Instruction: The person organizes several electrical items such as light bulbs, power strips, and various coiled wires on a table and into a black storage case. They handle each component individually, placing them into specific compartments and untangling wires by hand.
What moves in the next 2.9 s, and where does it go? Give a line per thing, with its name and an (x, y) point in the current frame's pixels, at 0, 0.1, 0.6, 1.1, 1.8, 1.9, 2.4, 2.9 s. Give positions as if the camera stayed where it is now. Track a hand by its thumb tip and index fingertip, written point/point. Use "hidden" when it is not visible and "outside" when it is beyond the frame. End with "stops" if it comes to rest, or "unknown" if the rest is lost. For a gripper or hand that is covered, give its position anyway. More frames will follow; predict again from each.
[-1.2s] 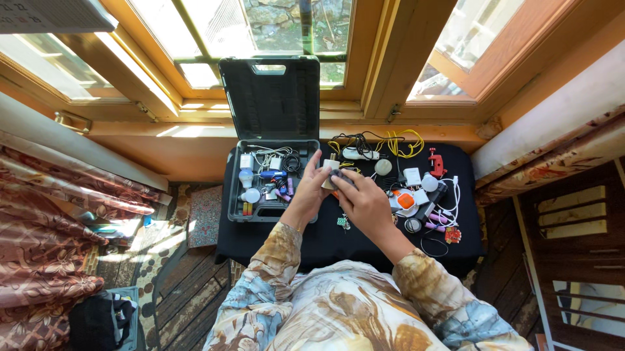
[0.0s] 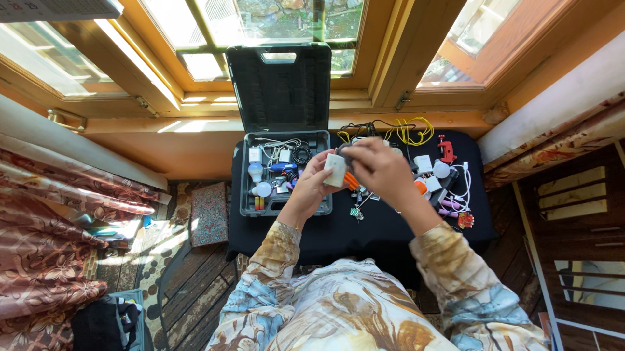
white plug adapter: (335, 170) (335, 173) (339, 167) (336, 166) (332, 166) (334, 161) (346, 179) (349, 174)
dark grey cloth: (346, 153) (344, 163) (359, 158) (355, 200) (355, 171) (348, 174) (359, 166) (367, 184)
left hand: (328, 166)/(333, 152) (330, 163)/(331, 153) (332, 165)/(332, 154) (325, 156)/(340, 156) (321, 151)/(340, 156) (326, 149)/(346, 156) (340, 166)/(352, 166) (342, 157)/(355, 165)
right hand: (355, 163)/(349, 152) (346, 179)/(339, 165) (364, 167)/(358, 154) (347, 190)/(334, 182) (357, 188)/(348, 171) (350, 193)/(340, 175) (360, 179)/(355, 163) (360, 197)/(355, 182)

